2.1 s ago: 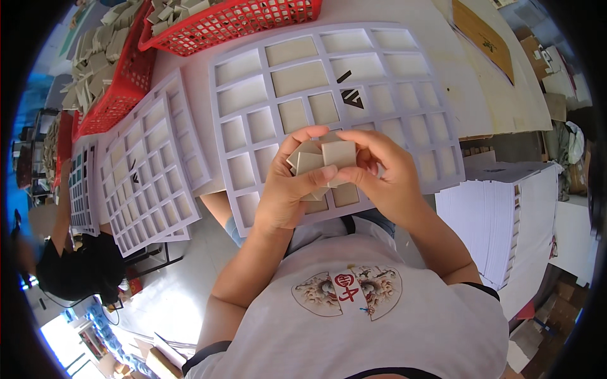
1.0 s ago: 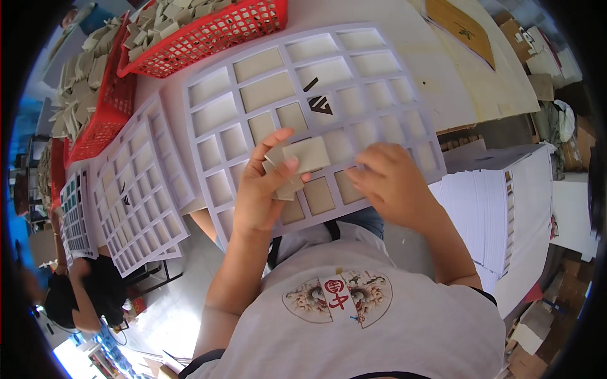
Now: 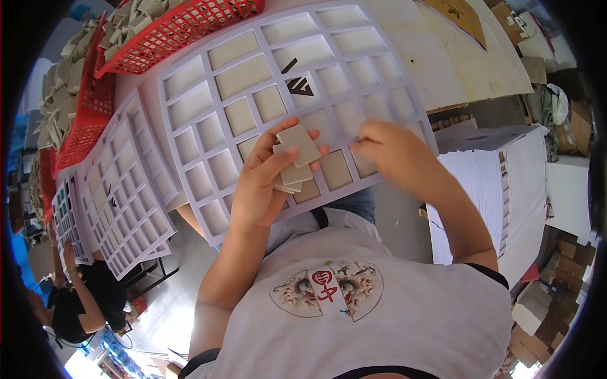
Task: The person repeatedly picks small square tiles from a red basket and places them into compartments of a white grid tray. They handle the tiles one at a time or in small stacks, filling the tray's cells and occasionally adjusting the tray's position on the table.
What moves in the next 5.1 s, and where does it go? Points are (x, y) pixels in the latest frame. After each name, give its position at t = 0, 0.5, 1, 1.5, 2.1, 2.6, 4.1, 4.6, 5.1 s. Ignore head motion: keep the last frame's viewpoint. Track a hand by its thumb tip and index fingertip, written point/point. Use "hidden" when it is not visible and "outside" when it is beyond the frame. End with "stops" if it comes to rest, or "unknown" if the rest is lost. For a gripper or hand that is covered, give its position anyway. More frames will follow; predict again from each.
grid tray with teal cells: (68, 223) (68, 223) (68, 223) (68, 223) (68, 223) (115, 228) (277, 101) stops
small stack of beige tiles: (294, 166) (334, 173) (313, 161) (326, 158) (285, 178) hidden (159, 234) (159, 249) (151, 195)
beige square tile: (299, 145) (378, 149) (393, 153) (392, 153) (392, 153) (392, 153) hidden hidden hidden
beige square tile: hidden hidden (320, 144) (343, 138) (416, 152) (418, 128) hidden hidden hidden
left hand: (294, 148)/(299, 122) (353, 170)/(345, 141) (322, 145)/(322, 114) (345, 146)/(340, 120) (300, 172)/(303, 153) (116, 280)/(118, 283) (166, 229)/(158, 208) (141, 241)/(138, 223) (147, 180)/(142, 157)
right hand: (373, 157)/(363, 150) (393, 146)/(387, 127) (406, 151)/(404, 141) (406, 175)/(399, 148) (425, 148)/(420, 135) (424, 123)/(424, 105) outside outside outside

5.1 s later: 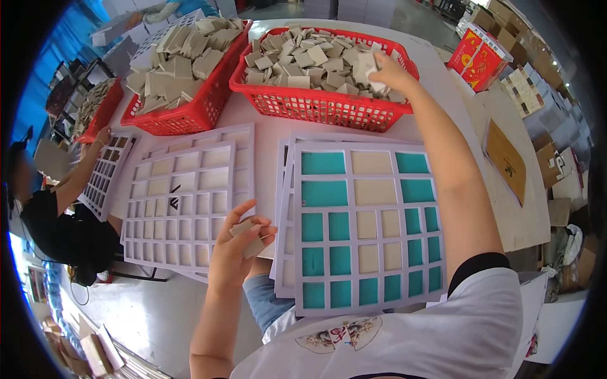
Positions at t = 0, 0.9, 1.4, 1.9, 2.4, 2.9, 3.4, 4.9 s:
handful of beige tiles: (369, 71) (355, 191) (351, 219) (352, 245) (316, 240) (331, 252) (330, 245) (364, 288)
beige square tile: hidden hidden hidden (362, 234) (382, 236) (369, 284) (355, 281) hidden
left hand: (255, 227)/(253, 202) (366, 197)/(343, 175) (357, 219)/(347, 192) (332, 254)/(360, 217) (321, 256)/(321, 212) (340, 265)/(334, 224) (341, 260)/(335, 217) (367, 305)/(384, 257)
right hand: (369, 76)/(369, 58) (366, 182)/(365, 163) (414, 200)/(399, 188) (362, 233)/(365, 220) (392, 238)/(383, 231) (375, 282)/(375, 273) (363, 306)/(364, 280) (393, 278)/(392, 267)

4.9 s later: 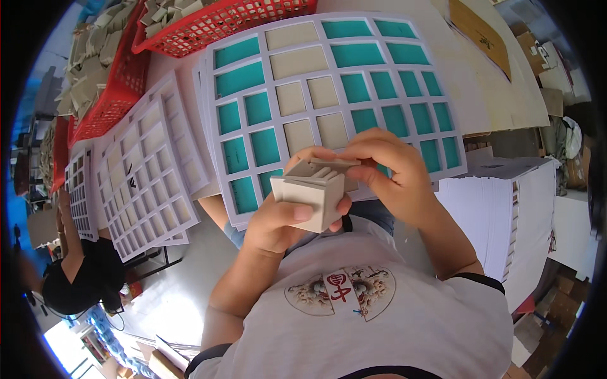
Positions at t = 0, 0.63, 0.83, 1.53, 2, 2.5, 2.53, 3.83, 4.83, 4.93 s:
handful of beige tiles: (311, 192) (301, 168) (300, 169) (354, 162) (322, 154) (374, 169) (373, 168) (357, 160) (351, 147) (348, 148)
beige square tile: (334, 165) (377, 158) (376, 168) stops
beige square tile: hidden hidden hidden (369, 157) (403, 161) stops
beige square tile: hidden hidden hidden hidden (318, 143) (380, 173) (380, 171) (427, 158) stops
left hand: (316, 216)/(332, 144) (305, 169)/(311, 137) (302, 168)/(309, 136) (365, 172)/(355, 138) (337, 153)/(325, 125) (398, 196)/(385, 152) (398, 197)/(386, 154) (370, 161)/(368, 137) (370, 153)/(362, 124) (367, 147)/(356, 122)
right hand: (355, 171)/(346, 155) (383, 146)/(383, 143) (383, 161)/(382, 156) (388, 154)/(388, 140) (417, 155)/(415, 145) (395, 171)/(395, 149) (399, 170)/(398, 148) (440, 160)/(431, 142) (466, 148)/(463, 140) (463, 150)/(460, 144)

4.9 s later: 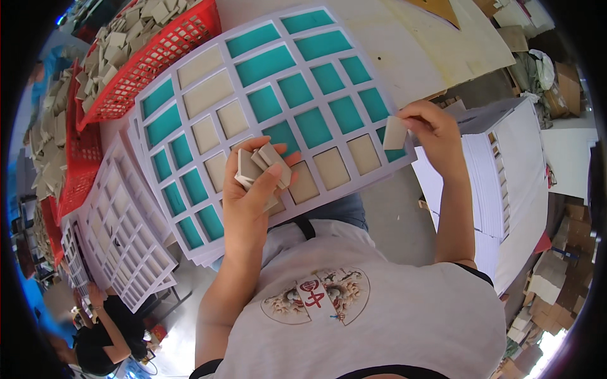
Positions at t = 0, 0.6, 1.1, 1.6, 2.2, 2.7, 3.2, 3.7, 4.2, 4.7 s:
grid tray with teal cells: (246, 127) (243, 123) (174, 177) (174, 177) hidden hidden hidden hidden hidden hidden
grid tray with brown cells: (76, 261) (76, 261) (106, 288) (108, 281) (283, 98) (258, 121) stops
handful of beige tiles: (262, 171) (194, 208) (181, 333) (188, 345) (192, 254) (178, 265) (205, 245) (199, 245) (227, 228) (232, 221)
beige square tile: (396, 133) (389, 140) (353, 174) (282, 236) hidden hidden hidden hidden hidden hidden
beige square tile: hidden hidden hidden hidden hidden (232, 200) (241, 215) (236, 217) hidden hidden
beige square tile: hidden hidden hidden hidden hidden hidden (214, 239) (275, 191) (273, 201) (278, 204)
beige square tile: hidden hidden hidden hidden hidden hidden hidden (194, 235) (234, 220) (311, 178)
left hand: (278, 165)/(266, 139) (198, 215)/(188, 180) (167, 332)/(163, 328) (182, 355)/(176, 322) (190, 259)/(187, 218) (173, 257)/(170, 228) (211, 250)/(205, 218) (197, 244)/(196, 210) (236, 230)/(235, 207) (232, 216)/(233, 175)
right hand: (409, 122)/(402, 117) (389, 170)/(387, 127) (143, 245)/(148, 231) (121, 242)/(121, 229) (380, 61)/(380, 39) (239, 191)/(233, 185) (264, 217)/(245, 208) (282, 177)/(271, 170) (296, 211)/(275, 195) (325, 162)/(321, 158)

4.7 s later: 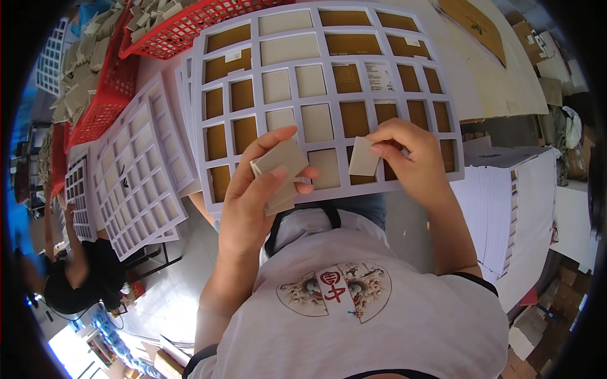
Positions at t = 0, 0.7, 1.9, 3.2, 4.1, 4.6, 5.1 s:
handful of beige tiles: (279, 176) (313, 163) (329, 155) hidden hidden hidden hidden
beige square tile: (283, 163) (334, 149) (395, 162) hidden (393, 156) (393, 156) hidden
beige square tile: hidden hidden (347, 140) (451, 158) (447, 143) hidden hidden
beige square tile: hidden hidden (321, 164) (428, 158) (423, 150) hidden hidden
left hand: (285, 169)/(290, 133) (331, 156)/(326, 138) (342, 140)/(338, 118) (425, 152)/(431, 140) (393, 190)/(425, 164) (146, 226)/(134, 243) (129, 264)/(128, 258)
right hand: (377, 147)/(375, 142) (378, 173)/(372, 153) (406, 162)/(399, 156) (463, 155)/(461, 145) (451, 174)/(437, 152) (383, 171)/(363, 120) (142, 178)/(160, 176)

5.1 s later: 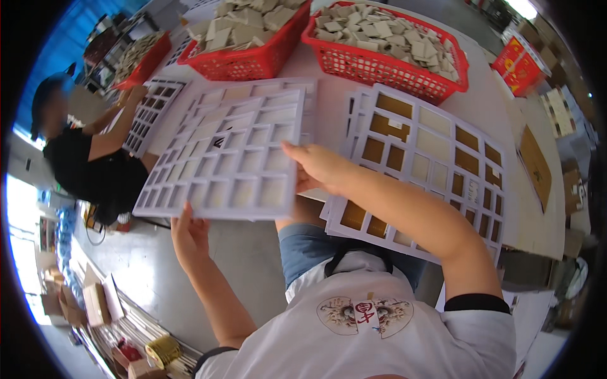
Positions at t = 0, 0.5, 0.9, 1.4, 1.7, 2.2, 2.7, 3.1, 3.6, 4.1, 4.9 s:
white grid tray with black logo: (226, 150) (422, 169) (425, 180) stops
fanned bunch of beige tiles: hidden hidden hidden hidden (364, 33) (446, 131) (432, 174) (387, 161) (339, 166) (353, 180) (397, 192)
beige square tile: hidden hidden hidden hidden hidden (466, 142) (451, 181) (452, 178) (395, 229) stops
beige square tile: hidden hidden hidden hidden hidden hidden hidden (413, 179) (413, 179) (432, 197) (413, 234)
left hand: (184, 206)/(184, 200) (268, 174)/(287, 168) (348, 41)/(333, 40) (375, 62)/(361, 46) (373, 29)/(358, 24) (450, 117)/(443, 121) (443, 195)/(436, 174) (393, 176)/(388, 153) (346, 177)/(342, 159) (361, 194)/(356, 172) (403, 205)/(393, 184)
right hand: (282, 151)/(285, 160) (515, 206)/(505, 190) (514, 210)/(512, 206) (511, 233)/(511, 227) (517, 235)/(519, 225) (478, 155)/(482, 133) (454, 186)/(458, 171) (454, 186)/(454, 178) (407, 229)/(407, 218) (435, 196)/(436, 188) (405, 253)/(417, 233)

